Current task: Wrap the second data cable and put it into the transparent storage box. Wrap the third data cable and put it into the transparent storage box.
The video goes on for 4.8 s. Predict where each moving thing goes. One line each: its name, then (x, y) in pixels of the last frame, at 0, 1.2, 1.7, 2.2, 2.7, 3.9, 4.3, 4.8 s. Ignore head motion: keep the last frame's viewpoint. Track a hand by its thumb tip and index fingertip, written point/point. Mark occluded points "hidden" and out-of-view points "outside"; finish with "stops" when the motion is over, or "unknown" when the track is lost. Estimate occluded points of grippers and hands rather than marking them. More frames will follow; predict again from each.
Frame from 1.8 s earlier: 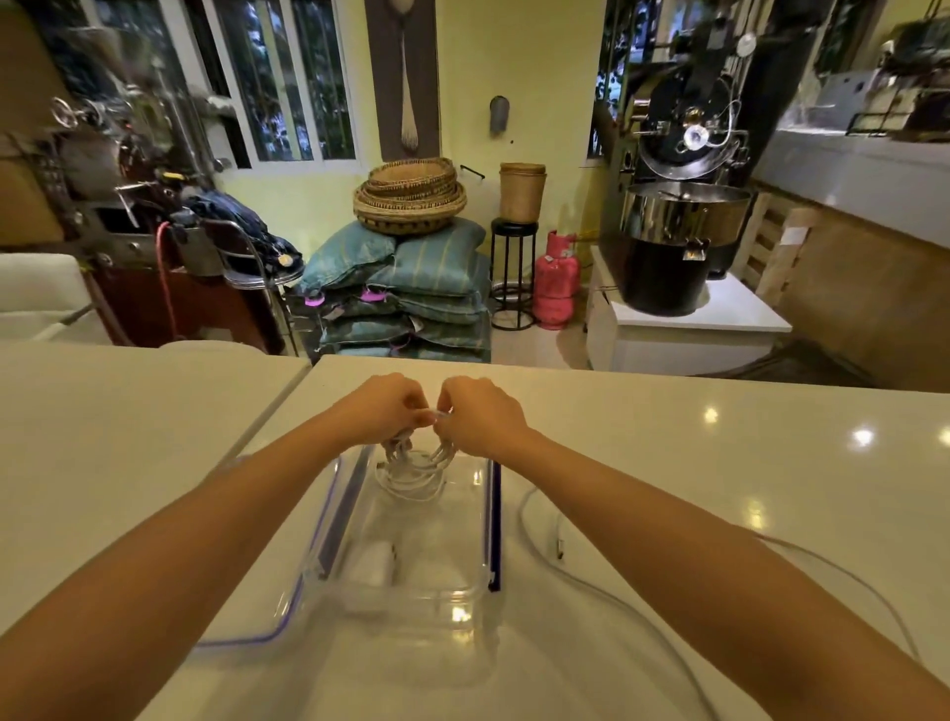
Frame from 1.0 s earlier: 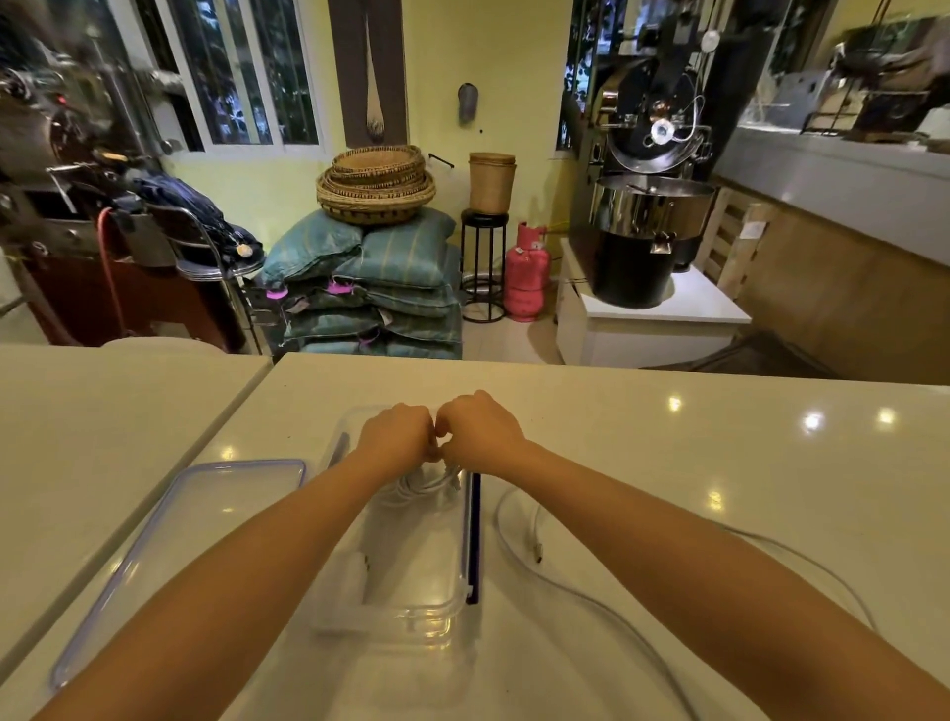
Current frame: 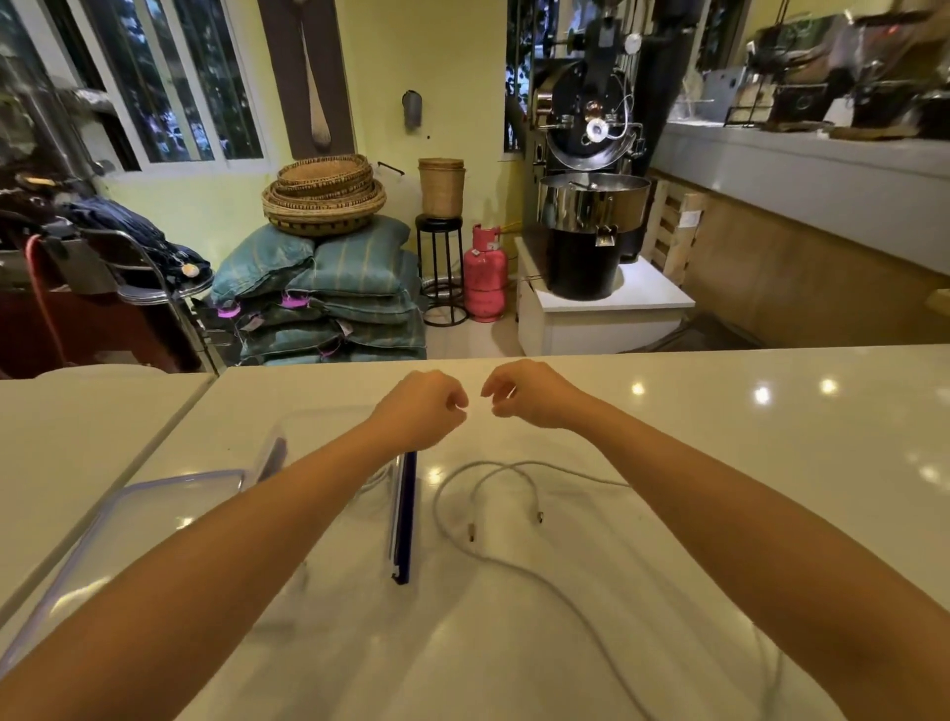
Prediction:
white data cable: (557, 590) (617, 592) (542, 512) (594, 477) (716, 404) (508, 360) (562, 345) (572, 332)
left hand: (463, 403)/(464, 394) (594, 329)/(630, 343) (547, 296)/(572, 297) (533, 284)/(557, 311) (547, 323)/(560, 357) (530, 246)/(532, 287) (551, 340)/(546, 381) (599, 267)/(593, 305)
right hand: (491, 404)/(480, 391) (566, 335)/(558, 337) (486, 384)/(465, 384) (508, 398)/(490, 401) (556, 323)/(574, 330) (504, 364)/(482, 378) (572, 319)/(582, 328) (537, 312)/(548, 324)

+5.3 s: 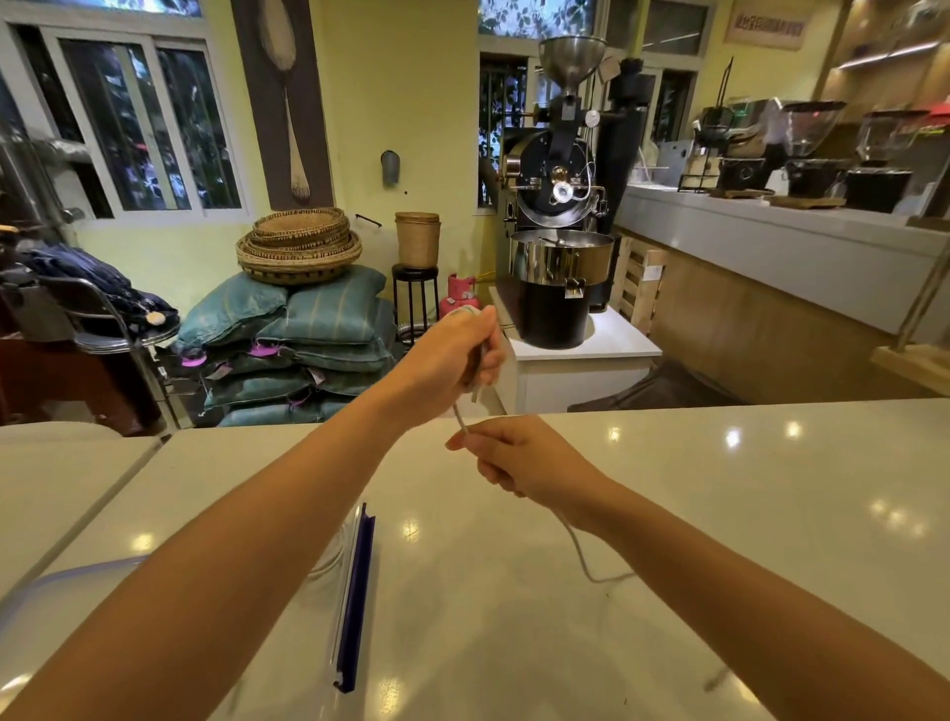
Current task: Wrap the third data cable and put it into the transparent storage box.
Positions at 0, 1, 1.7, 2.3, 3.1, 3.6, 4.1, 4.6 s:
white data cable: (466, 389) (534, 404) (464, 372) (522, 436) (454, 387) (485, 458) (495, 455) (497, 444)
left hand: (498, 308)/(501, 347) (566, 343)/(560, 392) (515, 364)/(499, 396) (560, 424)/(531, 463) (502, 366)/(485, 410) (522, 414)/(517, 462) (540, 454)/(545, 475) (503, 406)/(517, 427)
right hand: (466, 426)/(442, 439) (500, 357)/(518, 371) (486, 431)/(485, 445) (550, 371)/(555, 375) (460, 479)/(434, 462) (511, 434)/(511, 437) (510, 434)/(528, 439) (511, 442)/(510, 450)

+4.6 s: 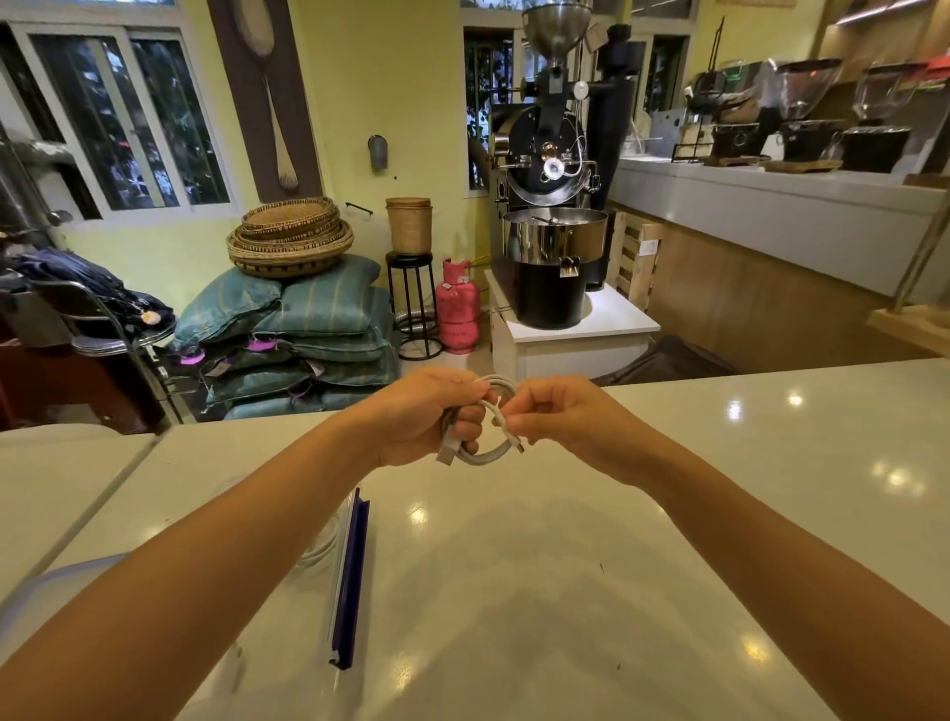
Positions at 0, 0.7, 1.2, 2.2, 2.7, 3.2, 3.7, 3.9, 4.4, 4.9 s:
white data cable: (482, 422) (483, 446) (462, 442) (264, 497) (239, 657) (248, 655) (248, 645) (251, 644) (232, 637) (232, 637)
left hand: (488, 384)/(501, 404) (486, 395)/(499, 414) (472, 393)/(485, 413) (297, 448)/(283, 456) (265, 609)/(252, 617) (270, 611)/(263, 595) (272, 597)/(276, 587) (268, 594)/(270, 596) (235, 563)/(253, 563) outside
right hand: (496, 419)/(494, 426) (486, 415)/(494, 419) (465, 418)/(467, 391) (297, 438)/(299, 423) (265, 605)/(281, 576) (263, 614)/(282, 596) (272, 588)/(292, 584) (270, 590)/(280, 573) (251, 581)/(266, 568) (17, 572)/(61, 530)

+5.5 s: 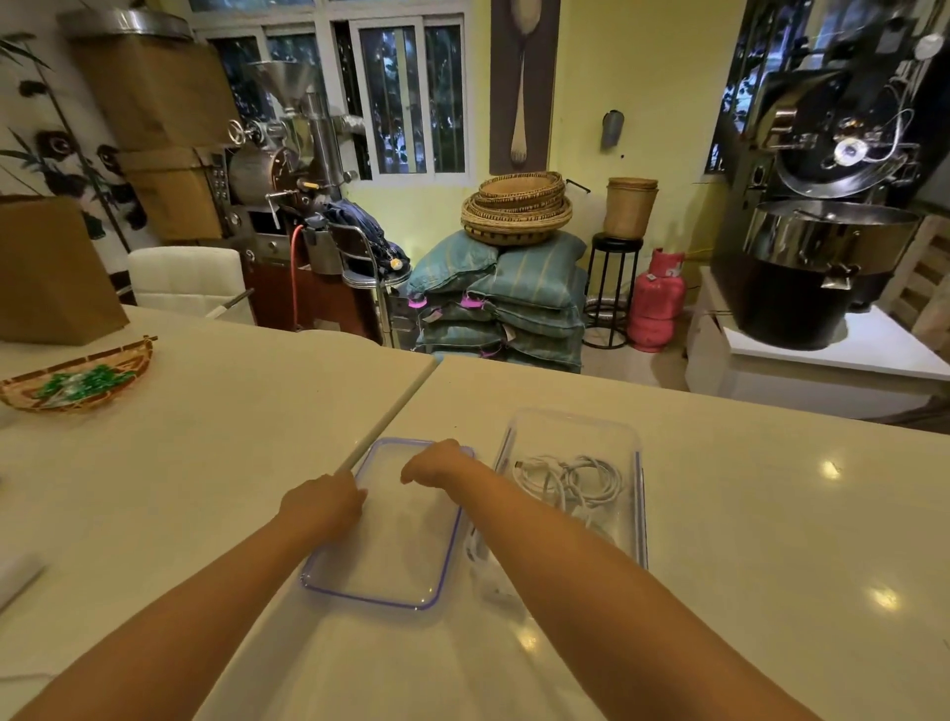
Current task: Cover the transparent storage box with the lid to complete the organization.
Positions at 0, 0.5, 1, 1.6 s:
clear lid with blue rim: (392, 520) (385, 486) (484, 435) (569, 490)
left hand: (360, 480)/(342, 480) (338, 447)/(319, 453) (420, 384)/(406, 391) (505, 437)/(491, 441)
right hand: (400, 471)/(432, 456) (421, 432)/(446, 426) (525, 364)/(543, 349) (609, 435)/(620, 419)

